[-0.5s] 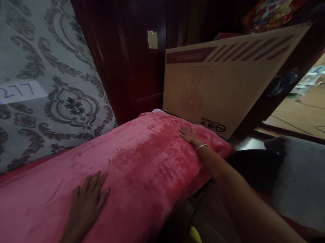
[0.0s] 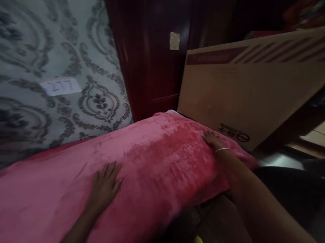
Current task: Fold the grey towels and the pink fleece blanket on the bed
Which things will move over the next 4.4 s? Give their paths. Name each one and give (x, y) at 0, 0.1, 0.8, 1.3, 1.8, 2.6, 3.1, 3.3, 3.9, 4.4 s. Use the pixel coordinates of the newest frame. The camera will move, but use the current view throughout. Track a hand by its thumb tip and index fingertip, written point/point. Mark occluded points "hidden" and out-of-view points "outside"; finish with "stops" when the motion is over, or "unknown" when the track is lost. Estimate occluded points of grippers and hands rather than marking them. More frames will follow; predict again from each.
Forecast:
left hand: (119, 177)/(119, 165) (120, 178)/(121, 165) (100, 197)/(96, 182) outside outside/(25, 241) unknown
right hand: (201, 133)/(202, 130) (197, 133)/(198, 130) (139, 182)/(135, 169) (140, 182)/(137, 169) (130, 185)/(129, 171) (112, 226)/(111, 205) (116, 217)/(116, 197) (152, 187)/(151, 172) (204, 147)/(203, 142) (217, 142)/(219, 138)

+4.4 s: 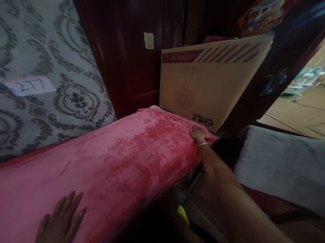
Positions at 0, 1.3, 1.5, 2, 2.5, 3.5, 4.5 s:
left hand: (79, 215)/(82, 196) (109, 226)/(108, 202) outside/(85, 223) outside unknown
right hand: (190, 129)/(193, 127) (117, 204)/(114, 189) (120, 203)/(117, 189) (123, 203)/(118, 191) (123, 203)/(119, 190) (126, 184)/(125, 172) (124, 177)/(124, 166)

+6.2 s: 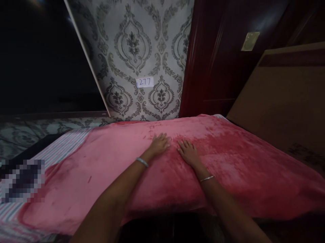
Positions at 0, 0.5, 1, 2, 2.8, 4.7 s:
pink fleece blanket: (175, 154) (175, 154) (175, 154) (175, 154) (175, 154) (175, 161)
left hand: (169, 145)/(169, 138) (130, 139)/(125, 135) (137, 150)/(136, 142) (159, 165)/(159, 154) (57, 184)/(58, 174) (53, 172)/(53, 170)
right hand: (178, 148)/(178, 142) (179, 148)/(178, 142) (178, 147)/(178, 140) (232, 158)/(235, 157) (190, 167)/(187, 158) (186, 153)/(184, 157)

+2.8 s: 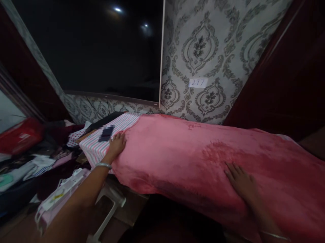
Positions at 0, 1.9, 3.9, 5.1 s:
pink fleece blanket: (209, 157) (213, 160) (214, 163) (220, 171)
left hand: (124, 140)/(124, 135) (127, 131)/(125, 130) unknown
right hand: (227, 172)/(226, 163) (228, 157)/(225, 159) (228, 162)/(224, 162) (300, 170)/(298, 169)

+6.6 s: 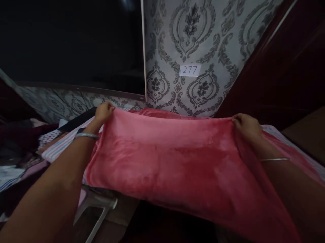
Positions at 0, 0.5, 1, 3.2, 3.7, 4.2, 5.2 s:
pink fleece blanket: (196, 159) (191, 154) (188, 151) (193, 158) (196, 156) stops
left hand: (112, 108)/(114, 108) (125, 112)/(125, 112) (130, 122)/(130, 121) (110, 151)/(105, 154) (109, 141)/(105, 144) (114, 139)/(112, 141) (105, 147)/(106, 148)
right hand: (233, 120)/(230, 120) (219, 123)/(218, 125) (210, 133)/(208, 135) (204, 183)/(195, 169) (214, 176)/(205, 169) (213, 166)/(205, 160) (213, 177)/(209, 166)

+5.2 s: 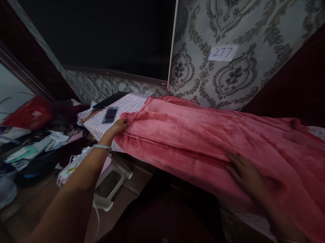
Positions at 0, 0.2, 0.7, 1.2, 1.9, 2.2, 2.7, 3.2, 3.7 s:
pink fleece blanket: (213, 140) (214, 141) (220, 142) (218, 144) (216, 143) (209, 138) (192, 133) (182, 131) (178, 129)
left hand: (128, 124)/(129, 125) (131, 126)/(129, 127) (129, 123)/(126, 121) (124, 128)/(122, 129) (145, 134)/(145, 134) (145, 135)/(144, 134) (137, 133)/(137, 130) stops
right hand: (228, 165)/(225, 155) (232, 170)/(227, 157) (240, 162)/(228, 152) (232, 179)/(219, 168) (204, 165)/(198, 161) (197, 150)/(193, 151) (164, 110)/(161, 110) (154, 105)/(155, 106) (159, 97)/(159, 98)

